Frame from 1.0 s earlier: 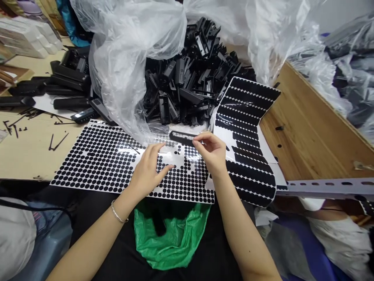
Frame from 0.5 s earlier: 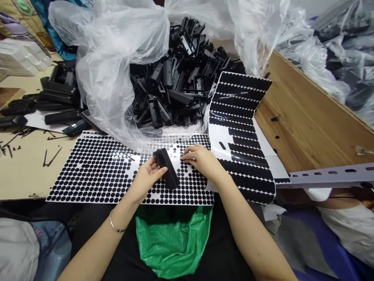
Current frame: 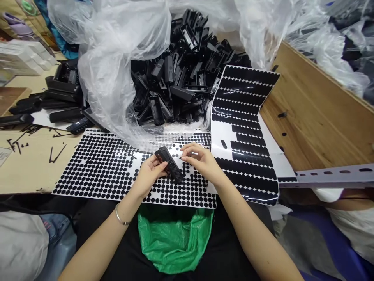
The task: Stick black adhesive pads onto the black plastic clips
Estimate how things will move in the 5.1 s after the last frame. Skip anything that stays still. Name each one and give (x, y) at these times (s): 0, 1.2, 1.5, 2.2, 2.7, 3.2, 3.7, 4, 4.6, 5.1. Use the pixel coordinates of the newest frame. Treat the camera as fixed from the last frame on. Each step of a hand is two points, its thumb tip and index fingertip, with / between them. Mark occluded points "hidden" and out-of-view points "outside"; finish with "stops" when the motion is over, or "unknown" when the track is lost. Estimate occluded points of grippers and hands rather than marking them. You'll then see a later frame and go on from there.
black plastic clip: (170, 165) (166, 163) (166, 163) (173, 165) (175, 175) stops
oval black adhesive pad: (224, 144) (224, 144) (224, 144) (224, 144) (224, 144) (224, 144) (222, 146) (217, 143) (170, 163) (168, 163)
round black adhesive pad: (181, 156) (172, 162) (172, 162) hidden hidden hidden hidden hidden hidden hidden
left hand: (170, 159)/(168, 155) (170, 160)/(165, 161) (170, 161)/(165, 161) (174, 169)/(171, 164) (175, 172)/(175, 166) (175, 176)/(176, 169) (176, 174)/(177, 168) (176, 173)/(178, 166) (176, 171)/(178, 162) (177, 171)/(177, 162)
right hand: (181, 157)/(181, 160) (173, 162)/(173, 165) (173, 163)/(173, 166) (169, 176)/(175, 160) (213, 145)/(209, 138) (221, 147)/(220, 140) (221, 147)/(219, 145) (219, 145)/(219, 140) (177, 164)/(177, 166) (175, 163)/(175, 164)

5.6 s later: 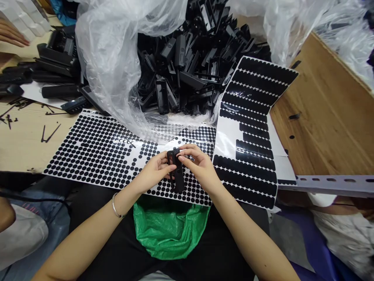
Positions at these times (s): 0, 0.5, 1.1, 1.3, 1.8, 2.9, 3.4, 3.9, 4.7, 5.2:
left hand: (180, 164)/(180, 155) (179, 165)/(180, 156) (179, 165)/(180, 157) (180, 165)/(180, 157) (179, 165)/(180, 157) (178, 165)/(178, 159) (176, 166)/(179, 159) (175, 162)/(177, 152) (178, 170)/(181, 160) (181, 171)/(183, 165)
right hand: (179, 156)/(178, 157) (177, 157)/(177, 157) (178, 158)/(177, 157) (178, 159)/(177, 157) (178, 159)/(177, 157) (175, 160)/(174, 157) (175, 160)/(173, 157) (176, 161)/(170, 150) (184, 156)/(174, 148) (179, 165)/(174, 154)

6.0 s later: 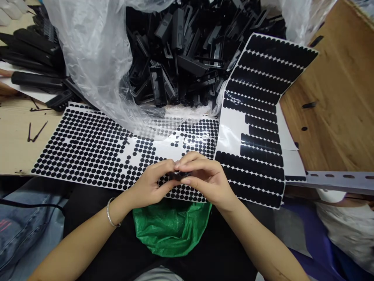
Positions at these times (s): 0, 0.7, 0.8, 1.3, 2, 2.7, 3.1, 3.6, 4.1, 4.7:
black plastic clip: (178, 175) (179, 171) (180, 171) (174, 174) (167, 165) (174, 169) (174, 176) hidden hidden hidden
black plastic clip: hidden hidden hidden hidden hidden hidden (202, 94) (172, 155) (156, 138) (163, 139)
round black adhesive pad: hidden hidden hidden hidden hidden hidden hidden hidden (184, 141) (171, 140)
left hand: (180, 180)/(182, 179) (175, 179)/(178, 173) (175, 179)/(178, 174) (173, 161)/(169, 165) (168, 158)/(168, 146) (183, 171)/(175, 160) (182, 170)/(176, 158) (175, 163)/(170, 146) (148, 141)/(153, 139) (164, 146)/(162, 139)
right hand: (181, 180)/(180, 168) (184, 177)/(180, 156) (183, 178)/(180, 158) (172, 175)/(173, 136) (183, 150)/(182, 133) (182, 116)/(176, 96) (202, 94)/(211, 87) (189, 140)/(182, 135) (188, 141)/(183, 146) (170, 142)/(171, 144)

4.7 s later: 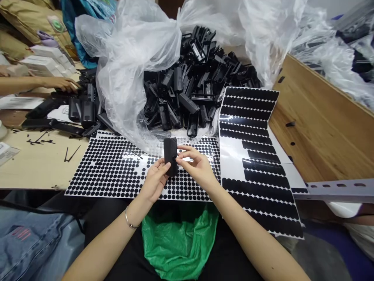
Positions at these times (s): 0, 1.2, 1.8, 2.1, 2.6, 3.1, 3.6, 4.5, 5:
black plastic clip: (171, 156) (170, 157) (173, 160) (177, 161) (173, 161) (175, 162) (172, 161) (165, 169) (175, 163)
oval black adhesive pad: hidden hidden hidden hidden hidden (224, 132) (224, 132) (204, 142) (188, 150)
left hand: (171, 162)/(169, 157) (171, 163)/(168, 159) (174, 167)/(171, 160) (177, 169)/(173, 162) (174, 165)/(172, 159) (176, 166)/(173, 161) (174, 165)/(173, 161) (176, 170)/(172, 168) (171, 165)/(175, 162)
right hand: (176, 158)/(177, 161) (176, 157)/(176, 160) (176, 159)/(189, 152) (172, 168)/(171, 164) (226, 134)/(224, 128) (220, 135)/(219, 129) (223, 130)/(224, 131) (183, 157)/(179, 157) (188, 154)/(189, 156)

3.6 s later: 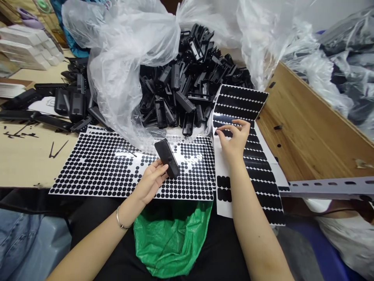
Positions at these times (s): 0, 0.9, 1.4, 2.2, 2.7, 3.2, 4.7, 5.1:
black plastic clip: (167, 158) (160, 166) (171, 161) (175, 164) stops
oval black adhesive pad: (218, 132) (200, 141) (184, 149) (186, 153) (185, 152) stops
left hand: (169, 163)/(168, 159) (171, 168)/(166, 166) (166, 163)/(170, 160) (173, 165)/(179, 165) stops
right hand: (218, 130)/(219, 131) (179, 155)/(175, 155) (184, 152)/(184, 155) (187, 152)/(187, 158) (186, 152)/(186, 156) (185, 153)/(185, 156) (185, 154)/(186, 152) (184, 155)/(186, 145)

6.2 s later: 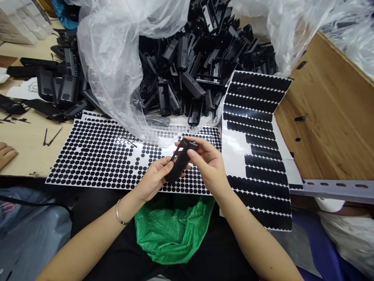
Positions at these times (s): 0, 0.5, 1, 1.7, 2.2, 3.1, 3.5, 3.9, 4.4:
black plastic clip: (195, 112) (195, 112) (195, 112) (180, 154) (174, 161) (175, 159) (174, 158) stops
round black adhesive pad: hidden hidden hidden hidden (187, 154) (187, 158) (179, 159) stops
left hand: (176, 160)/(185, 160) (176, 160)/(182, 158) (168, 156)/(177, 158) (176, 165)/(168, 141) (177, 159)/(175, 150) (176, 157)/(175, 150) (176, 160)/(171, 154) stops
right hand: (186, 150)/(184, 139) (178, 159)/(179, 139) (194, 135)/(189, 121) (187, 151)/(186, 142) (190, 154)/(186, 155) (187, 156)/(189, 159) (180, 158)/(179, 163) stops

